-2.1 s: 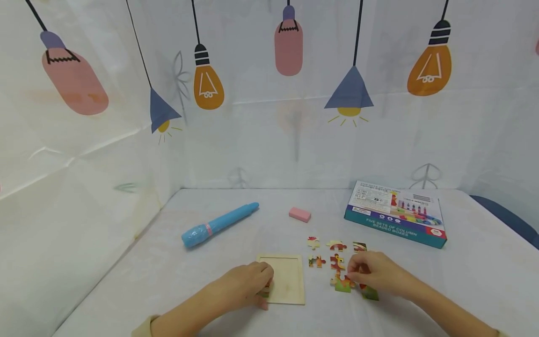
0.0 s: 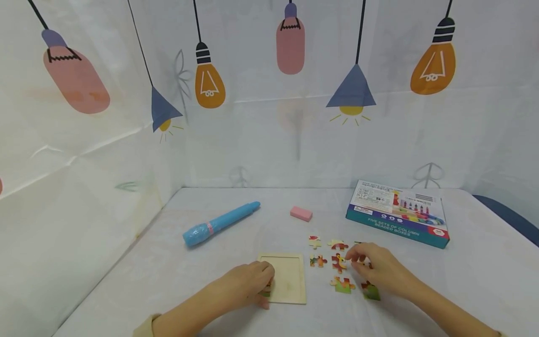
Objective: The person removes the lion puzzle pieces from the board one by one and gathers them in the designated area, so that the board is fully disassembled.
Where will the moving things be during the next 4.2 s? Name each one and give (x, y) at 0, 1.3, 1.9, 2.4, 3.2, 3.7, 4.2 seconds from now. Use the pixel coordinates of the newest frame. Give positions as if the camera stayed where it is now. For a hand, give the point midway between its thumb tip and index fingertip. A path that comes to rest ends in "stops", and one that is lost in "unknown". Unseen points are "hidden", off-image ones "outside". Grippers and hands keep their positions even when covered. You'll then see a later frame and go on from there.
right hand: (351, 267) (317, 266) (296, 276) (282, 288) (272, 299) stops

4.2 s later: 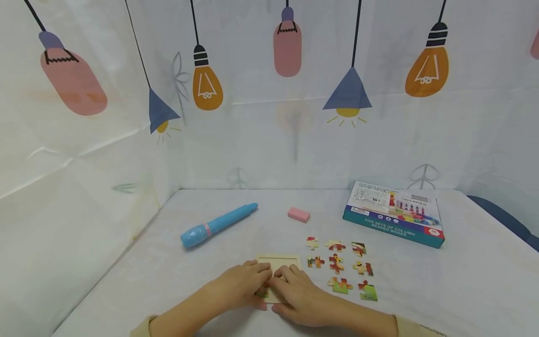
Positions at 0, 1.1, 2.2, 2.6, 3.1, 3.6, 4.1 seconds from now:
orange and green corner puzzle piece: (264, 289) (264, 289) (268, 287) (269, 285) (271, 284) (279, 280) (296, 271)
right hand: (267, 300) (272, 300) (270, 295) (274, 294) (279, 292) (288, 286) (304, 276)

